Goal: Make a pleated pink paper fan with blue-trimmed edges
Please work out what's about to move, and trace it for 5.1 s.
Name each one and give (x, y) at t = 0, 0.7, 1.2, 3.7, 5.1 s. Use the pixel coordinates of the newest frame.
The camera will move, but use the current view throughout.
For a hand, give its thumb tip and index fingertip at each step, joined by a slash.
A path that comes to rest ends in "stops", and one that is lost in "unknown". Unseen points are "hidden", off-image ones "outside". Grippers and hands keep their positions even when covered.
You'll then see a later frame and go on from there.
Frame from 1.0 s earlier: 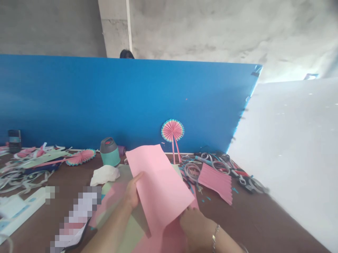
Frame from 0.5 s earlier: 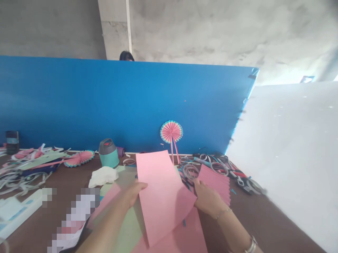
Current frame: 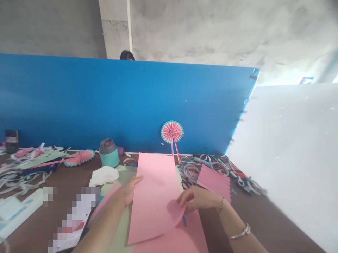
pink paper sheet: (156, 195) (158, 199) (161, 201) (161, 185) (161, 202)
left hand: (145, 178)/(148, 175) (143, 180)/(147, 176) (145, 180)/(149, 178) (146, 175)/(145, 172) (153, 184)/(152, 177)
right hand: (188, 212)/(180, 209) (180, 183)/(179, 180) (180, 185)/(179, 186) unknown

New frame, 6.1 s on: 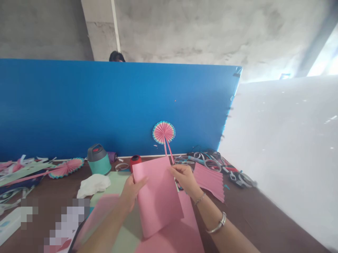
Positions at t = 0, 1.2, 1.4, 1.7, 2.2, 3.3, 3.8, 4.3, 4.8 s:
pink paper sheet: (157, 195) (164, 206) (165, 207) (162, 211) (162, 213) (166, 205) (166, 200) (161, 184) (164, 179)
left hand: (150, 177)/(147, 173) (147, 181)/(150, 183) (147, 184)/(150, 186) (145, 183)/(147, 186) (142, 182)/(146, 184) (148, 185)/(151, 193) (152, 191)/(150, 202) (149, 187)/(150, 196) (153, 193)/(152, 201)
right hand: (168, 167)/(171, 176) (173, 175)/(177, 184) (172, 177)/(177, 187) (170, 180)/(176, 191) (170, 182)/(176, 192) (174, 178)/(178, 187) (177, 175)/(178, 183) (172, 181)/(178, 188) (175, 177)/(180, 185)

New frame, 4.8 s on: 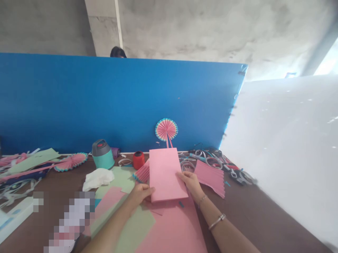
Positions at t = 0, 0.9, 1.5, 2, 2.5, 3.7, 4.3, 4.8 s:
pink paper sheet: (167, 174) (170, 172) (160, 169) (160, 169) (160, 168) (167, 163) (160, 170) (163, 180)
left hand: (156, 188)/(154, 195) (153, 186)/(152, 171) (152, 181)/(153, 183) (153, 185)/(154, 183) (153, 183)/(154, 182) (153, 187)/(154, 180) (149, 177)/(152, 182) (151, 179)/(154, 185)
right hand: (177, 173)/(182, 181) (179, 171)/(181, 177) (175, 175)/(178, 182) (174, 177)/(182, 186) (174, 176)/(181, 185) (180, 172)/(184, 178) (174, 177)/(180, 185) (174, 178)/(173, 183)

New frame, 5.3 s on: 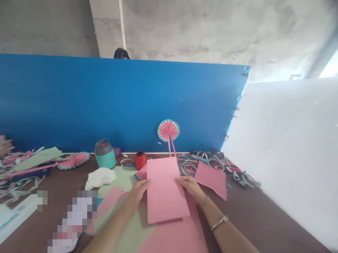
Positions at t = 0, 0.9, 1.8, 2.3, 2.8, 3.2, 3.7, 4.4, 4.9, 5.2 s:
pink paper sheet: (166, 189) (166, 202) (168, 209) (169, 213) (170, 215) (170, 230) (168, 233) (170, 226) (178, 187) (168, 174)
left hand: (153, 180)/(157, 186) (152, 179)/(156, 185) (152, 179)/(157, 183) (151, 178)/(156, 180) (152, 179)/(158, 181) (165, 198)/(163, 209) (168, 204)/(164, 217) (163, 202)/(158, 215) (148, 181)/(147, 188) (144, 175)/(153, 177)

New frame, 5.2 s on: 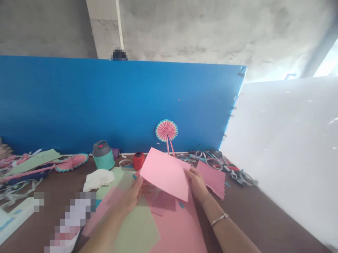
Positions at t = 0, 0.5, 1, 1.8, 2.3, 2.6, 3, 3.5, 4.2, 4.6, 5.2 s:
pink paper sheet: (167, 174) (156, 174) (157, 196) (166, 170) (164, 167) (173, 158) (161, 176) (166, 189) (165, 184) (164, 182) (166, 181)
left hand: (143, 176)/(152, 177) (145, 177)/(144, 174) (147, 182)/(149, 179) (155, 188)/(154, 192) (151, 183)/(148, 188) (143, 175)/(143, 181) (147, 181)/(147, 178) (153, 189)/(146, 193) (151, 188)/(150, 177) (143, 188)/(145, 172) (145, 187)/(150, 183)
right hand: (185, 169)/(184, 170) (177, 175)/(179, 179) (179, 172)/(179, 168) (186, 168)/(186, 168) (178, 175)/(180, 177) (183, 170)/(184, 174) (179, 173)/(179, 170) (176, 180)/(169, 167) (173, 188)/(164, 182) (176, 193)/(168, 189) (173, 199)/(167, 199)

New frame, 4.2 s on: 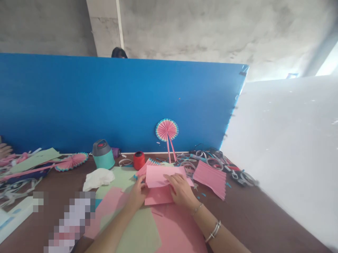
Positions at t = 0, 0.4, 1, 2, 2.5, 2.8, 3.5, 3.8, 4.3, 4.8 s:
pink paper sheet: (165, 184) (165, 181) (166, 181) (166, 182) (166, 183) (168, 183) (167, 185) (163, 192) stops
pleated pink paper with blue edges: (144, 169) (144, 169) (144, 169) (144, 169) (144, 169) (144, 169) (144, 173) (140, 172) (127, 177) (127, 177)
left hand: (151, 188)/(150, 177) (144, 188)/(145, 172) (145, 187)/(150, 182) (147, 196)/(154, 190) (145, 198)/(155, 190) (153, 203)/(158, 193) (150, 187)/(155, 178) (146, 187)/(148, 179) (153, 191)/(156, 184) (159, 202)/(162, 193)
right hand: (173, 188)/(164, 182) (176, 193)/(168, 189) (173, 199)/(167, 199) (178, 216)/(164, 215) unknown

